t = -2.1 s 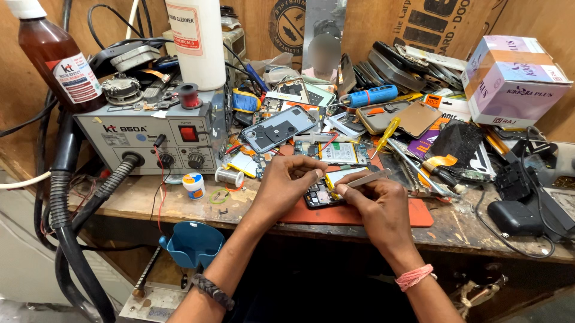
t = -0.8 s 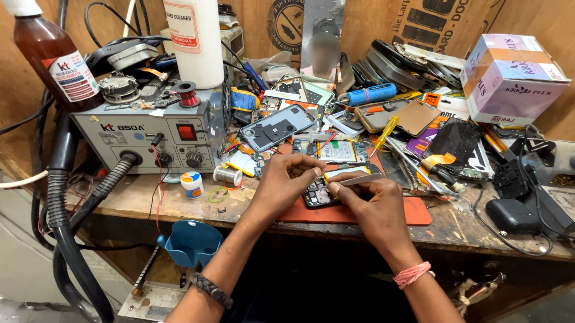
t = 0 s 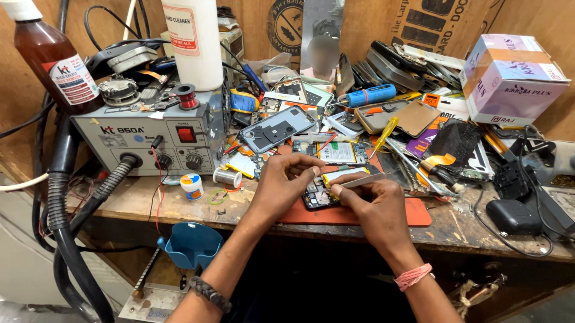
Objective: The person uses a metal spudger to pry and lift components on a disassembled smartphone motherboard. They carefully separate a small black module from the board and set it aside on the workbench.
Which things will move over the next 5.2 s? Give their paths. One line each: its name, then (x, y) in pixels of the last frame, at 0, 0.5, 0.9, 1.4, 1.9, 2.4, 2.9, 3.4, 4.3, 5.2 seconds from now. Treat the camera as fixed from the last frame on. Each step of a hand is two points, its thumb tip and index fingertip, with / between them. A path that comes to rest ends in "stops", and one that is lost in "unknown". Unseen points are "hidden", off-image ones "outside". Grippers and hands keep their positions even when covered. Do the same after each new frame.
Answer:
opened black smartphone with white battery: (337, 188) (343, 185) (345, 185) (319, 180) (302, 174) (302, 193) (296, 192) (302, 194) (338, 188) (333, 195)
curved metal tweezers: (360, 181) (419, 165) (430, 166) (423, 166) (424, 166) (423, 167) (422, 168) (421, 168) (420, 167) (349, 190)
left hand: (317, 169)/(321, 165) (342, 187)/(330, 170) (358, 206)/(332, 180) (326, 176)/(328, 160) (295, 171)/(302, 153) (287, 208)/(308, 191) (284, 215)/(306, 192) (298, 217)/(316, 193) (345, 172)/(345, 163) (309, 169)/(317, 166)
right hand: (336, 189)/(334, 184) (404, 163)/(390, 168) (418, 167)/(403, 175) (412, 166)/(397, 172) (412, 168)/(400, 173) (413, 168)/(400, 174) (411, 167)/(398, 175) (410, 168)/(398, 174) (412, 170)/(395, 182) (330, 193)/(328, 184)

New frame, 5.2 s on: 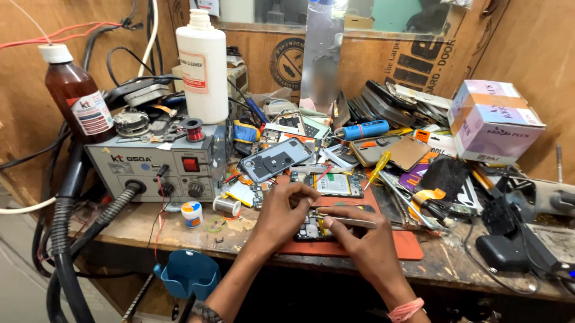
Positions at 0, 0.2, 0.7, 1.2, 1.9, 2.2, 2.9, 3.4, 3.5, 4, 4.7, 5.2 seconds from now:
curved metal tweezers: (346, 220) (347, 218) (349, 220) (352, 222) (360, 224) (359, 225) (356, 226) (356, 226) (355, 228) (354, 226) (358, 229) (359, 221)
left hand: (307, 198)/(315, 195) (310, 204)/(318, 200) (304, 200)/(317, 197) (313, 201)/(319, 196) (312, 245)/(320, 196) (312, 245)/(322, 202) (312, 246)/(324, 207) stops
right hand: (328, 222)/(326, 213) (326, 221)/(327, 212) (330, 219)/(331, 213) (333, 221)/(333, 217) (339, 218)/(338, 217) (340, 220)/(339, 220) (337, 224)/(336, 221) (337, 224)/(336, 223) (337, 224)/(337, 223) (336, 223)/(336, 221) (336, 224)/(337, 226) (336, 220)/(338, 213)

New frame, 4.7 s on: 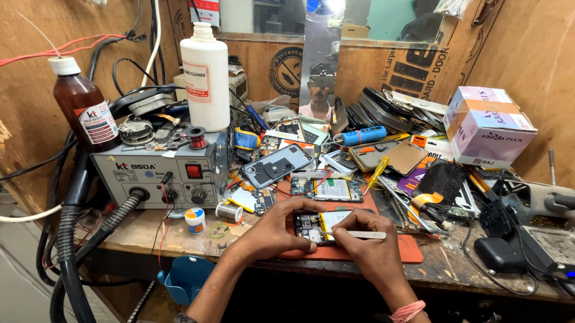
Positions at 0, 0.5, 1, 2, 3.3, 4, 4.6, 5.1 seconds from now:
left hand: (312, 250)/(323, 212) (313, 249)/(324, 213) (309, 246)/(324, 213) (311, 249)/(325, 213) (311, 244)/(324, 209) (312, 244)/(319, 201) stops
right hand: (336, 230)/(336, 231) (336, 225)/(338, 219) (335, 233)/(333, 227) (335, 239)/(334, 234) (334, 238)/(331, 231) (328, 230)/(330, 225) (327, 236)/(331, 234) (328, 233)/(329, 231)

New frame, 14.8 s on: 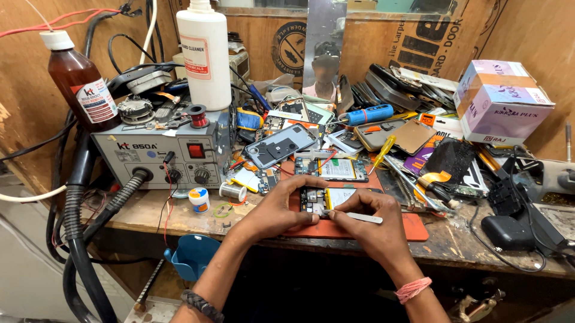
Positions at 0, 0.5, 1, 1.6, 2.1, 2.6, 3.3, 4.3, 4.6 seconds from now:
opened black smartphone with white battery: (339, 204) (339, 203) (344, 202) (319, 187) (302, 198) (296, 210) stops
curved metal tweezers: (357, 216) (363, 213) (400, 195) (406, 194) (404, 197) (403, 197) (402, 195) (400, 198) (398, 198)
left hand: (317, 221)/(326, 188) (317, 221)/(326, 187) (352, 220)/(337, 188) (326, 191)/(327, 174) (294, 204)/(312, 194) (290, 237)/(314, 207) (298, 240)/(321, 207) stops
right hand: (336, 214)/(340, 213) (339, 207)/(343, 209) (406, 177)/(392, 178) (413, 175)/(398, 177) (407, 178)/(393, 179) (406, 178)/(392, 180) (405, 177)/(389, 180) (403, 180)/(388, 183) (401, 179)/(385, 183)

